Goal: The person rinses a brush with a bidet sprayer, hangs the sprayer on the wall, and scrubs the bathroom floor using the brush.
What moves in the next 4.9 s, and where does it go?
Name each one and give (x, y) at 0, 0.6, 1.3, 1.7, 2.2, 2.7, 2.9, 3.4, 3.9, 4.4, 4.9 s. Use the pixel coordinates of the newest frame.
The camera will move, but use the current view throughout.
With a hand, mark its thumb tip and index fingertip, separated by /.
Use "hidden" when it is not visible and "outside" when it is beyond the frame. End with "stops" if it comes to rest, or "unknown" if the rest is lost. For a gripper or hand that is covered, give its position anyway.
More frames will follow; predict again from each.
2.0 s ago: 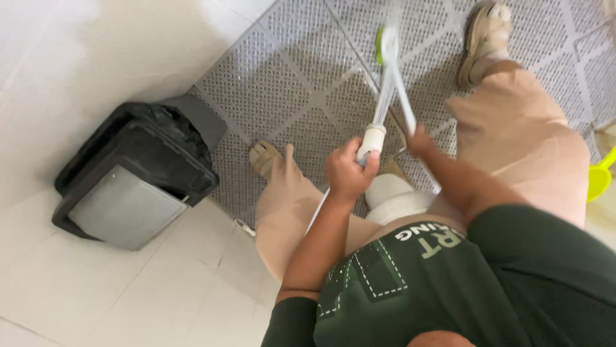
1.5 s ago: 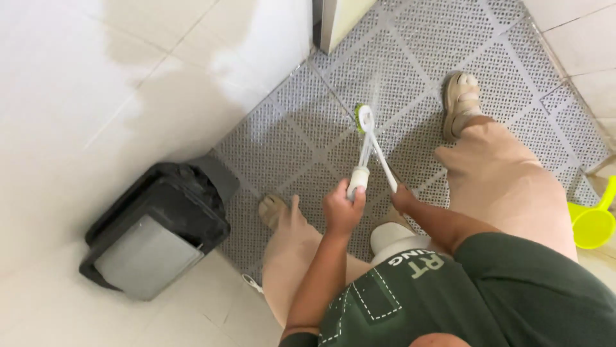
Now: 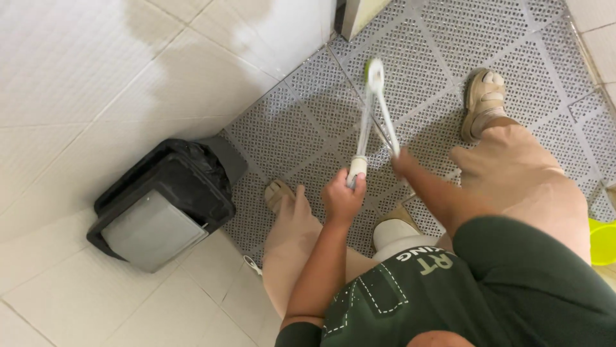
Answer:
white long-handled scrub brush with green bristles: (385, 113) (370, 131) (379, 137) (375, 128) (365, 117) (366, 128) (365, 136) (395, 128) (389, 128) (395, 124) (401, 130)
white bidet sprayer with hose: (354, 175) (358, 174) (359, 175) (359, 171) (363, 173) (375, 174) (383, 174) (405, 164) (419, 147) (395, 146) (399, 161)
left hand: (363, 175)/(353, 173) (364, 175)/(353, 174) (364, 174)/(353, 176) (363, 171)/(353, 173) (369, 174)/(357, 175) (387, 186)/(371, 187) (397, 191)/(382, 181) (416, 197)/(402, 173) (442, 174)/(430, 160) (403, 154)/(395, 149) (401, 150)/(413, 157)
right hand: (392, 154)/(404, 146) (385, 172)/(392, 163) (400, 173)/(404, 165) (392, 164)/(404, 150) (379, 148)/(387, 144) (366, 136)/(364, 141) (368, 143)/(365, 144) (404, 138)/(397, 144) (395, 163)/(387, 154) (401, 173)/(392, 162) (408, 186)/(402, 172)

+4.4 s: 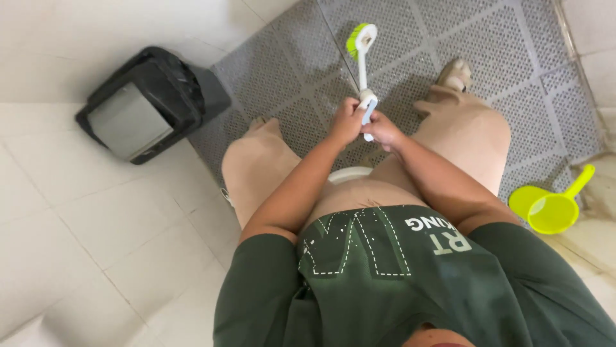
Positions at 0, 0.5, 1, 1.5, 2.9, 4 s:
white long-handled scrub brush with green bristles: (363, 79) (363, 82) (350, 88) (336, 93) (345, 90) (406, 58)
white bidet sprayer with hose: (365, 107) (365, 120) (361, 134) (356, 144) (328, 167) (328, 167)
left hand: (363, 109)/(358, 104) (363, 105)/(374, 115) (350, 106)/(356, 113) (331, 112)/(332, 121) (359, 112)/(363, 111) (344, 97)/(343, 67)
right hand: (359, 130)/(355, 118) (354, 136)/(353, 123) (350, 141)/(351, 129) (354, 148)/(345, 131) (352, 110)/(346, 107) (409, 93)/(413, 87)

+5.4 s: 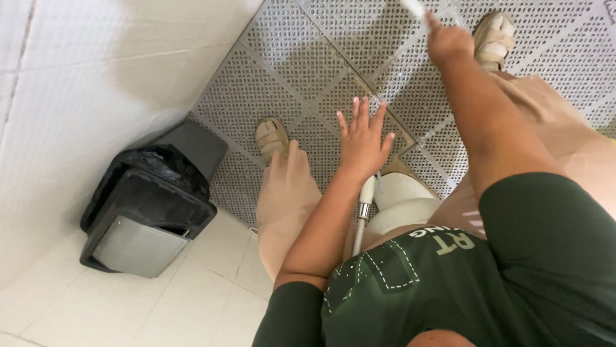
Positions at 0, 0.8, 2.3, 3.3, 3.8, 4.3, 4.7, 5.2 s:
white long-handled scrub brush with green bristles: (412, 6) (382, 79) (410, 65) (427, 20) (431, 9) (409, 28) (381, 88) (398, 85)
left hand: (391, 134)/(382, 103) (394, 133)/(384, 101) (395, 137)/(387, 106) (395, 135)/(386, 103) (395, 134)/(386, 101) (395, 129)/(386, 97) (393, 129)/(384, 98) (389, 182)/(364, 146)
right hand: (439, 33)/(433, 15) (420, 114)/(420, 94) (418, 107)/(427, 86) (445, 51)/(451, 35) (435, 26)/(450, 14) (435, 68)/(445, 66) (415, 109)/(422, 104) (409, 109)/(413, 105)

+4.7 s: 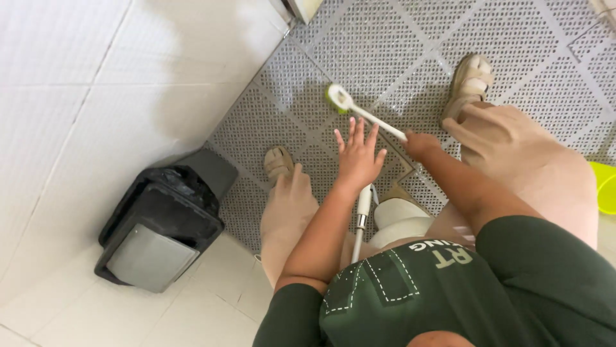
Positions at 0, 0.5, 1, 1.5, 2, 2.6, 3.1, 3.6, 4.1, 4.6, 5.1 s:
white long-handled scrub brush with green bristles: (373, 120) (388, 115) (384, 83) (369, 80) (356, 92) (362, 106) (351, 98) (400, 122) (398, 124) (378, 91) (374, 98)
white bidet sprayer with hose: (365, 200) (361, 217) (325, 172) (184, 266) (176, 239) (168, 216) (211, 270) outside outside outside hidden
left hand: (384, 151)/(374, 124) (382, 202)/(358, 169) (326, 178)/(317, 153) (201, 241)/(196, 241) (166, 223)/(167, 225) (189, 198)/(172, 204) (240, 245)/(230, 248) outside outside (298, 317)/(295, 315) (364, 167)/(358, 155)
right hand: (405, 138)/(412, 134) (398, 137)/(402, 134) (405, 114)/(405, 99) (406, 117)/(406, 97) (407, 125)/(402, 105) (408, 139)/(407, 118) (401, 132)/(398, 111) (441, 157)/(436, 141) (438, 157)/(436, 136) (423, 128)/(421, 106) (416, 124)/(410, 106)

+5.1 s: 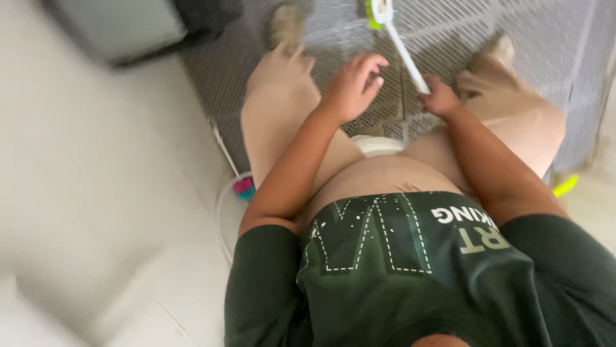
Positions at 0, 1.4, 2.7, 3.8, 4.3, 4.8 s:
white long-handled scrub brush with green bristles: (400, 48) (401, 61) (382, 20) (419, 53) (421, 34) outside
left hand: (378, 78)/(381, 61) (398, 57)/(402, 21) (357, 59)/(346, 63) (386, 62)/(373, 60) (385, 43)/(374, 41) (390, 33)/(378, 31)
right hand: (421, 95)/(425, 77) (403, 103)/(406, 79) (463, 70)/(467, 48) (440, 80)/(469, 45) (439, 74)/(467, 42) (437, 75)/(462, 44)

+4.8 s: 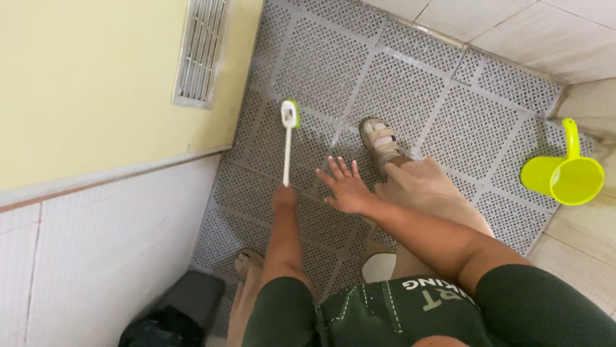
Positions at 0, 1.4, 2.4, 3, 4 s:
white long-handled scrub brush with green bristles: (288, 149) (318, 159) (333, 174) (287, 154) (288, 174)
left hand: (292, 186)/(288, 189) (316, 200)/(312, 203) (318, 208)/(311, 209) (293, 195)/(289, 200) (300, 211)/(297, 217)

